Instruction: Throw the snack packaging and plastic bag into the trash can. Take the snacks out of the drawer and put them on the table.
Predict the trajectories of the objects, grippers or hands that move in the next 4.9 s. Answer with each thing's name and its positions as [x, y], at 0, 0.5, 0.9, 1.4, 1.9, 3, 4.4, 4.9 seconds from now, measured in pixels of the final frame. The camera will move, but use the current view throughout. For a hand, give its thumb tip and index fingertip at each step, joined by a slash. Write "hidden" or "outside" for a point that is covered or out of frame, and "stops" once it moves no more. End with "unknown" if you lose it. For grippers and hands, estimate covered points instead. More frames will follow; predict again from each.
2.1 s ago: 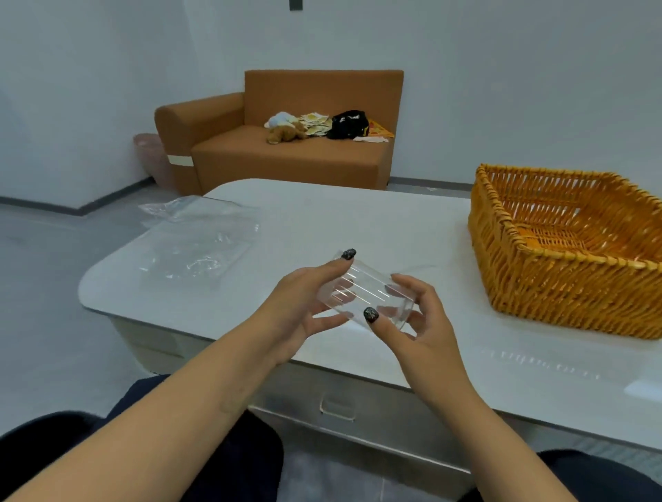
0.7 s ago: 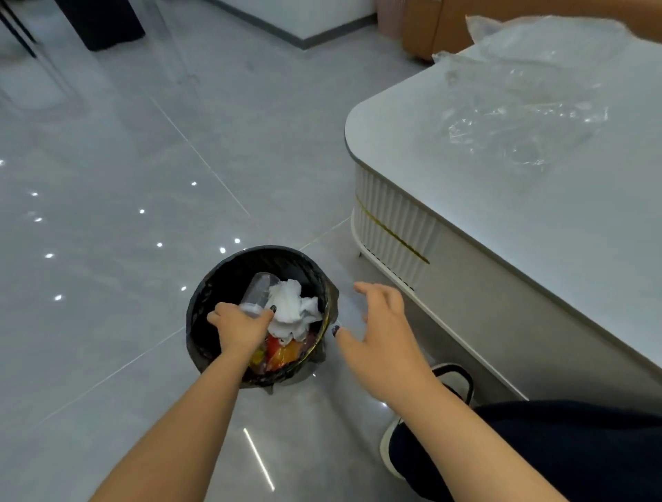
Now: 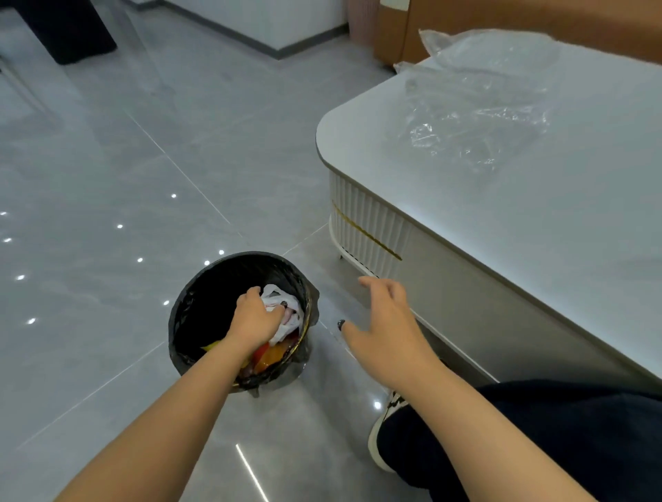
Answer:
white table drawer: [642, 444] [642, 444] [642, 444] [642, 444] [643, 445] [587, 427] [507, 453] [507, 453]
left hand: [281, 307]/[257, 288] [455, 210]/[406, 157] outside outside outside outside outside [606, 463]/[631, 447]
right hand: [344, 319]/[356, 275] [641, 262]/outside outside outside outside outside outside outside

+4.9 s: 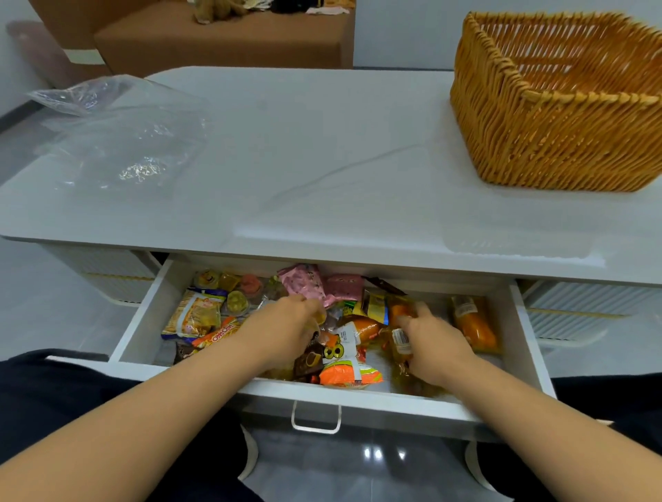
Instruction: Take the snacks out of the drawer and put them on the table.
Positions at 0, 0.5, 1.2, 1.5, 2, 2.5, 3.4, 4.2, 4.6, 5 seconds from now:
orange snack in yellow wrapper: [403, 323] [419, 260] [441, 146] [427, 145] stops
orange snack in yellow wrapper: [403, 357] [410, 318] [401, 181] [395, 182] [403, 162] stops
pair of yellow jelly cups: [317, 316] [299, 283] [373, 141] [371, 151] [371, 142] stops
small pink snack packet: [302, 282] [302, 282] [302, 282] [302, 282] [302, 282] [302, 282] [306, 291] [364, 203] [353, 158] [345, 156]
yellow packet with blue edge: [371, 307] [371, 307] [371, 307] [371, 307] [371, 307] [371, 307] [379, 310] [462, 187] [426, 172] [425, 176]
orange snack in yellow wrapper: hidden hidden [402, 341] [402, 341] [402, 341] [402, 341] hidden [469, 211] [449, 176] [453, 177]
left hand: [309, 325]/[324, 306] [291, 281]/[307, 271] [369, 159]/[372, 143] [377, 158]/[374, 137] [340, 176]/[331, 151] [300, 268]/[295, 240] [307, 317]/[305, 283] [373, 223]/[353, 175] [367, 171]/[342, 137] [363, 181]/[344, 143]
right hand: [413, 356]/[394, 319] [408, 289]/[399, 245] [436, 142]/[446, 149] [420, 135]/[463, 128] [372, 203]/[380, 172] [385, 267]/[386, 237] [382, 345]/[366, 307] [449, 209]/[467, 171] [419, 186]/[471, 164] [423, 192]/[469, 159]

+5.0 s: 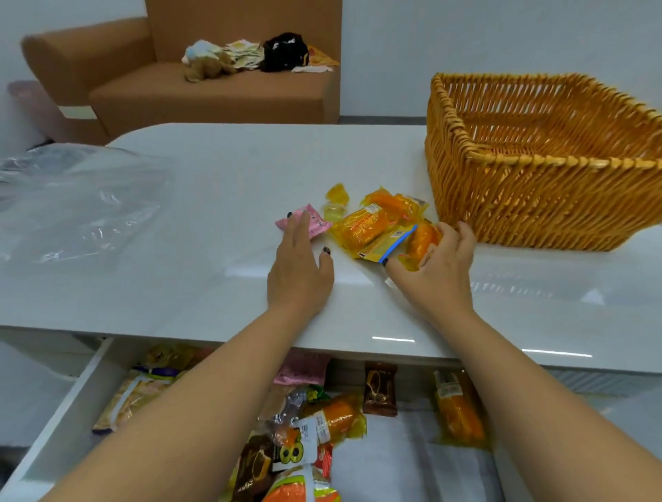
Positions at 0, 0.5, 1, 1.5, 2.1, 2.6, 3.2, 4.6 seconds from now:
small pink snack packet: [305, 221] [291, 225] stops
white, black and green sachet: [295, 444] [295, 444] [295, 444] [294, 463] [351, 424] [378, 297] [367, 321] [346, 273]
orange snack in yellow wrapper: [337, 418] [337, 418] hidden hidden [406, 400] [448, 336] [429, 356] [397, 279]
clear pack of small sausages: hidden hidden hidden hidden hidden [283, 415] [272, 388] [283, 247]
left hand: [323, 249]/[303, 209] [269, 405]/[291, 354] [279, 435]/[271, 359] [277, 427]/[282, 378] [261, 447]/[288, 374] [273, 401]/[297, 379] [255, 401]/[278, 368] [249, 263]/[263, 235]
right hand: [389, 260]/[437, 224] [362, 371]/[355, 330] [330, 462]/[297, 407] [311, 448]/[290, 431] [382, 399]/[361, 392] [443, 306]/[425, 291] [424, 326]/[402, 311] [390, 300]/[409, 251]

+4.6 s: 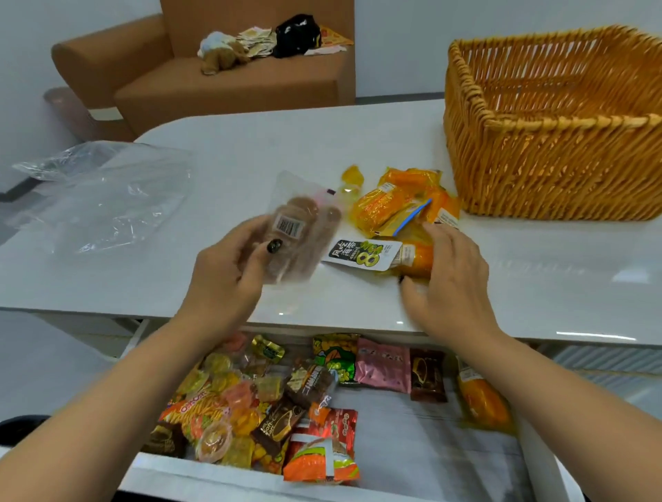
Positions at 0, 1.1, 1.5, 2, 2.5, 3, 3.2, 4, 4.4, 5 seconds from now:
white, black and green sachet: [362, 254] [353, 226] stops
orange snack in yellow wrapper: [414, 258] [411, 232] [415, 196] stops
clear pack of small sausages: [298, 230] [310, 213] [303, 220] stops
orange snack bag with white stripe: [322, 462] [322, 462] [322, 462] [324, 456] [396, 432] [418, 365] [427, 317] [399, 250] [404, 243] [413, 224]
clear packet of brown snack: [311, 386] [311, 386] [311, 386] [311, 386] [315, 383] [308, 369] [305, 363] [314, 363] [364, 160] [377, 183]
dark brown chocolate packet: [277, 423] [277, 423] [277, 423] [277, 423] hidden hidden hidden [253, 376] [283, 279] [311, 192]
left hand: [265, 244]/[277, 217] [332, 281]/[335, 247] [228, 413]/[252, 399] [287, 420]/[295, 352] [308, 413]/[323, 352] [298, 362]/[301, 348] [290, 355]/[305, 343] [302, 343]/[313, 349] [337, 170]/[350, 159] [357, 211]/[343, 167]
right hand: [407, 277]/[426, 229] [412, 273]/[404, 254] [326, 396]/[304, 374] [310, 446]/[313, 434] [382, 425]/[363, 388] [408, 373]/[385, 334] [418, 313]/[412, 287] [388, 247]/[396, 224] [399, 244]/[408, 216] [435, 230]/[427, 234]

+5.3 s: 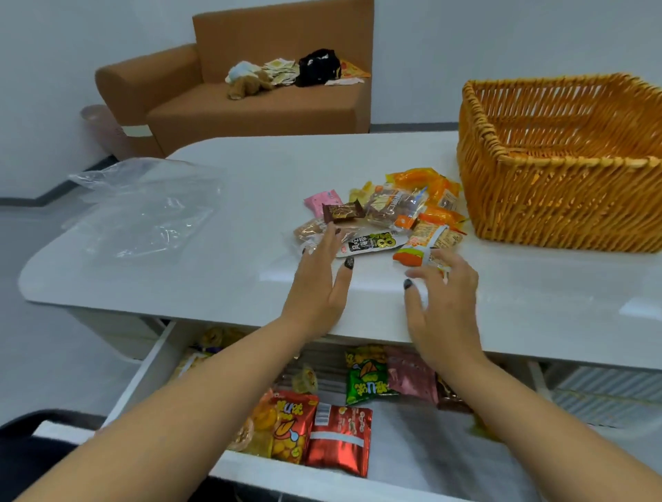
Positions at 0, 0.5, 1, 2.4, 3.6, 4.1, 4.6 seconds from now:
yellow-green jelly cup: hidden hidden hidden [225, 396] [227, 408] [277, 267] [276, 234]
pale green jelly cup with printed lid: hidden hidden hidden hidden hidden [275, 291] [316, 227]
pair of orange jelly cups: hidden hidden hidden hidden [317, 389] [342, 280] [350, 226]
left hand: [349, 262]/[336, 220] [203, 371]/[222, 362] [182, 413]/[192, 355] [224, 370]/[217, 354] [244, 391]/[249, 384] [278, 276]/[266, 257] [315, 234]/[311, 217]
right hand: [412, 284]/[410, 274] [331, 417]/[325, 411] [196, 450]/[218, 379] [317, 413]/[310, 361] [325, 428]/[302, 400] [319, 291]/[317, 258] [343, 247]/[356, 226]

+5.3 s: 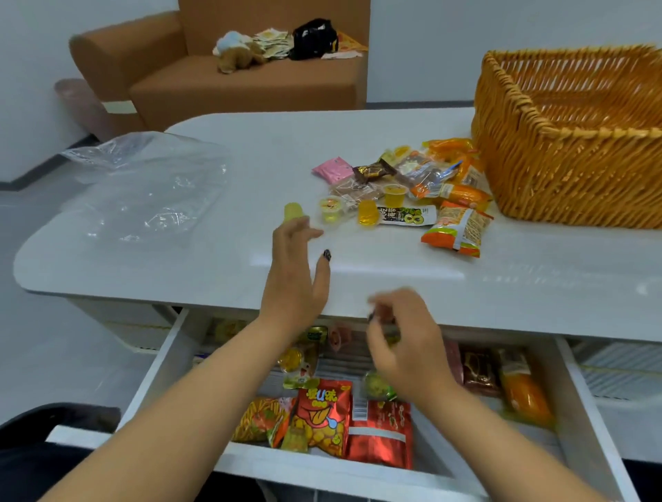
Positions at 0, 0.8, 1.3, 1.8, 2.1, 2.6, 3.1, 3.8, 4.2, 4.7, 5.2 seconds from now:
pink jelly cup: [339, 337] [339, 337] [332, 354] [324, 361] [356, 234] [355, 215] stops
green jelly cup: [378, 386] [361, 398] [351, 395] [339, 392] [354, 270] [377, 226] [380, 228] [380, 221] stops
orange and pink jelly cup pair: [291, 358] [281, 354] [274, 352] [269, 348] [271, 356] [302, 357] [308, 259] [350, 193] [335, 211] stops
left hand: [326, 258]/[318, 233] [293, 378]/[290, 332] [272, 358]/[276, 350] [270, 350]/[273, 344] [269, 347]/[272, 341] [301, 353]/[315, 342] [304, 240]/[308, 231] [328, 188]/[326, 181] [312, 220]/[314, 194] [279, 295]/[302, 263] [226, 367]/[246, 352]
right hand: [374, 314]/[368, 301] [352, 400]/[357, 372] [330, 365]/[330, 335] [321, 380]/[323, 356] [348, 247]/[349, 234] [374, 231]/[386, 212] [376, 232]/[383, 218] [384, 229]/[384, 222] [382, 233]/[381, 229] [393, 290]/[386, 289] [329, 390]/[316, 396]

